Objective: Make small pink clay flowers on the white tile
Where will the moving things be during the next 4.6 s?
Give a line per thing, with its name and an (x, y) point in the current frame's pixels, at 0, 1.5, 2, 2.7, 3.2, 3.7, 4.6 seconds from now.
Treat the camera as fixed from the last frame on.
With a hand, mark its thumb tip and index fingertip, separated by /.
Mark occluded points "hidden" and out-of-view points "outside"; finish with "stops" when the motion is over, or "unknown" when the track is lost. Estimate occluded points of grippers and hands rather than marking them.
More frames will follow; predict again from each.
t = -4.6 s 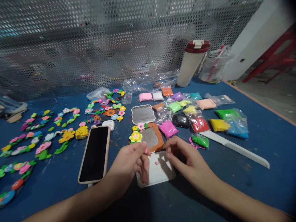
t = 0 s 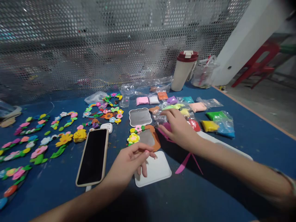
bag of light pink clay: (142, 101) (158, 165) (153, 164) (164, 174) (157, 156) (162, 152) (162, 157)
left hand: (152, 151)/(152, 152) (151, 180)/(147, 195) (157, 194)/(152, 201) (164, 172)/(156, 195) (149, 147)/(146, 158) (145, 152)/(151, 147) (147, 158)/(151, 161)
right hand: (158, 123)/(160, 115) (161, 179)/(164, 179) (166, 190)/(168, 201) (168, 173)/(187, 191) (157, 175)/(158, 139) (163, 162)/(158, 145) (163, 164)/(154, 149)

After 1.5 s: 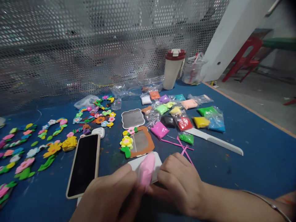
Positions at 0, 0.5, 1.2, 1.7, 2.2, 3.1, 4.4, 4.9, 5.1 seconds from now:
bag of light pink clay: (147, 170) (142, 169) (151, 181) (145, 161) (151, 155) (151, 161) (149, 162) (148, 163) (149, 160)
left hand: (141, 187)/(137, 203) (149, 199)/(144, 208) (153, 177)/(144, 203) (138, 152)/(135, 163) (134, 157)/(140, 152) (138, 163)/(141, 166) (135, 164)/(141, 159) (132, 165)/(136, 166) (133, 160)/(135, 162)
right hand: (150, 184)/(154, 183) (153, 198)/(158, 208) (156, 178)/(175, 195) (147, 180)/(146, 143) (153, 166)/(147, 149) (154, 167)/(143, 153) (152, 168)/(142, 158) (150, 169)/(140, 160) (152, 166)/(143, 158)

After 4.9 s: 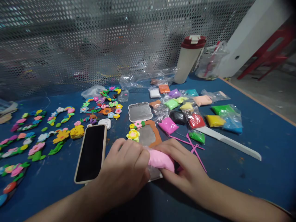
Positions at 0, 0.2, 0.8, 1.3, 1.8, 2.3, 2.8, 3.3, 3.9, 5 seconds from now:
bag of light pink clay: (160, 160) (161, 156) (158, 152) (163, 147) (160, 152) (158, 153) (159, 148) (163, 136) (158, 151) (163, 138)
lump of pink clay: hidden hidden hidden (102, 113) (130, 148) (126, 151) (127, 141) (127, 133) (126, 139) (119, 134)
left hand: (141, 160)/(145, 160) (143, 154)/(144, 156) (138, 145)/(134, 157) (107, 116)/(113, 122) (144, 143)/(135, 156) (140, 147)/(126, 159) (132, 130)/(139, 136) (135, 130)/(142, 126) (137, 136)/(127, 148) (125, 122)/(116, 140)
right hand: (160, 165)/(150, 156) (162, 163)/(153, 154) (160, 161)/(153, 153) (164, 155)/(161, 151) (161, 158)/(157, 153) (160, 160)/(155, 155) (161, 155)/(156, 150) (167, 145)/(164, 142) (163, 157)/(158, 153) (166, 146)/(164, 142)

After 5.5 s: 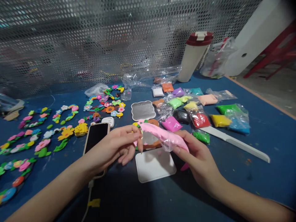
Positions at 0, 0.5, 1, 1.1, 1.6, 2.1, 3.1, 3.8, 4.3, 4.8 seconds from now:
bag of light pink clay: (168, 138) (169, 139) (169, 148) (169, 152) (168, 159) (170, 160) (165, 176) (162, 165) (159, 160) (158, 168)
lump of pink clay: (135, 143) (133, 144) (145, 162) (147, 168) (144, 161) (141, 154) (139, 158) hidden hidden hidden
left hand: (140, 134)/(141, 142) (146, 143)/(155, 138) (161, 170)/(167, 152) (162, 173)/(170, 157) (161, 180)/(167, 179) (161, 156)/(160, 164) (159, 159)/(145, 169) (158, 151)/(149, 161) (162, 151)/(161, 161) (162, 153)/(163, 169)
right hand: (172, 146)/(169, 143) (170, 146)/(167, 142) (167, 155)/(160, 148) (167, 157)/(159, 147) (166, 166)/(153, 150) (164, 170)/(152, 151) (161, 171)/(157, 169) (159, 153)/(158, 154) (162, 150)/(159, 152) (161, 152)/(163, 157)

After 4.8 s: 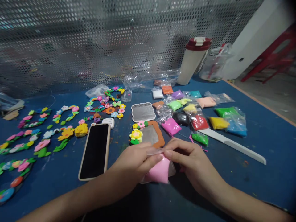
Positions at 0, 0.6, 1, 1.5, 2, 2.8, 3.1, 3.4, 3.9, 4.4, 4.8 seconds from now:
bag of light pink clay: (158, 168) (155, 160) (155, 164) (159, 177) (158, 192) (204, 108) stops
lump of pink clay: hidden hidden hidden hidden hidden (155, 150) (159, 156) (154, 163) (159, 155) (155, 145) (158, 158)
left hand: (162, 154)/(163, 169) (159, 154)/(151, 168) (160, 156)/(152, 169) (161, 165)/(150, 175) (156, 179)/(149, 184) (156, 148)/(156, 148) (160, 153)/(152, 156) (161, 167)/(153, 174) (158, 152)/(156, 173) (162, 157)/(164, 160) (162, 159)/(160, 180)
right hand: (161, 152)/(163, 157) (164, 149)/(162, 152) (161, 153)/(160, 157) (158, 162)/(158, 165) (157, 171)/(155, 179) (159, 152)/(163, 151) (155, 157)/(158, 162) (158, 165)/(160, 173) (160, 151)/(168, 169) (172, 136)/(168, 137) (156, 160)/(157, 158)

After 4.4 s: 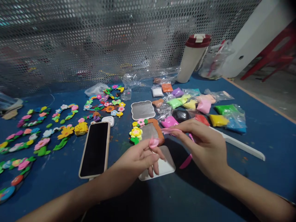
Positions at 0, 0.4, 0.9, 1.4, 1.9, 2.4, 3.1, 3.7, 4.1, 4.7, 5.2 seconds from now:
lump of pink clay: (155, 142) (158, 155) (160, 150) (160, 157) (162, 154) (162, 153) (161, 156) (160, 158) (160, 156) (158, 152) (162, 153)
left hand: (162, 153)/(164, 156) (162, 155)/(160, 176) (161, 153)/(164, 169) (166, 165)/(164, 175) (165, 159)/(169, 173) (169, 165)/(176, 155) (166, 161)/(169, 177) (169, 169)/(164, 175) (165, 158)/(170, 175) (165, 164)/(168, 168) (166, 160)/(168, 174)
right hand: (172, 133)/(168, 134) (156, 156)/(157, 154) (166, 134)/(172, 143) (157, 157)/(166, 160) (162, 139)/(170, 152) (165, 156)/(169, 160) (162, 142)/(166, 153) (156, 166)/(146, 145) (161, 143)/(157, 152) (155, 158)/(148, 143) (166, 136)/(158, 133)

